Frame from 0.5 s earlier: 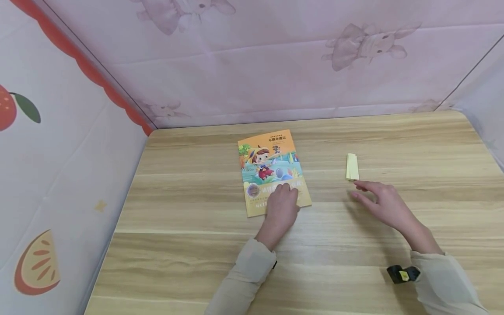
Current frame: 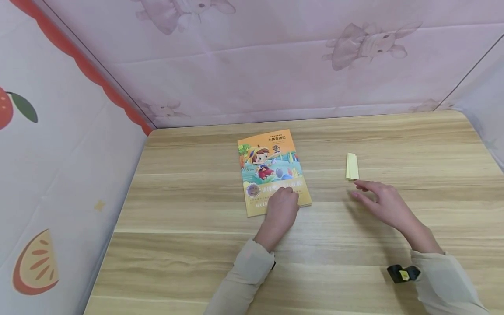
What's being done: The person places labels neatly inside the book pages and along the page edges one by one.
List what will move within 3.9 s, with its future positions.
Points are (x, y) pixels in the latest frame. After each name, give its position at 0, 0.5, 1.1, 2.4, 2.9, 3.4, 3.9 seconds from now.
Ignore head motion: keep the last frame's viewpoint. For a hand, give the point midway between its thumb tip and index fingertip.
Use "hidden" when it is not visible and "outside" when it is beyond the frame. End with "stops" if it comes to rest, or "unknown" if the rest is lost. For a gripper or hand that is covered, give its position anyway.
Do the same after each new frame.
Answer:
left hand: (294, 205) (294, 204) (293, 205) (291, 201) (284, 194) (282, 193) (279, 193)

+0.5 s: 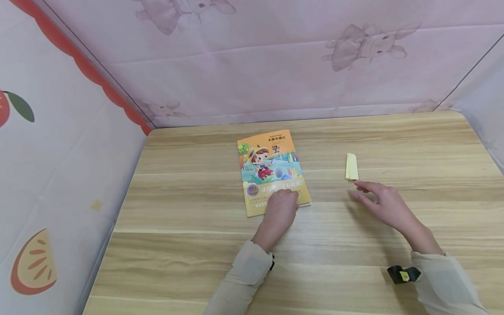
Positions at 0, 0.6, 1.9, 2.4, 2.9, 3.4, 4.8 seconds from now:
left hand: (293, 204) (292, 205) (291, 201) (284, 194) (281, 194) (279, 194) (247, 194)
right hand: (350, 188) (350, 189) (351, 189) (349, 190) (349, 191) (349, 191) (339, 191)

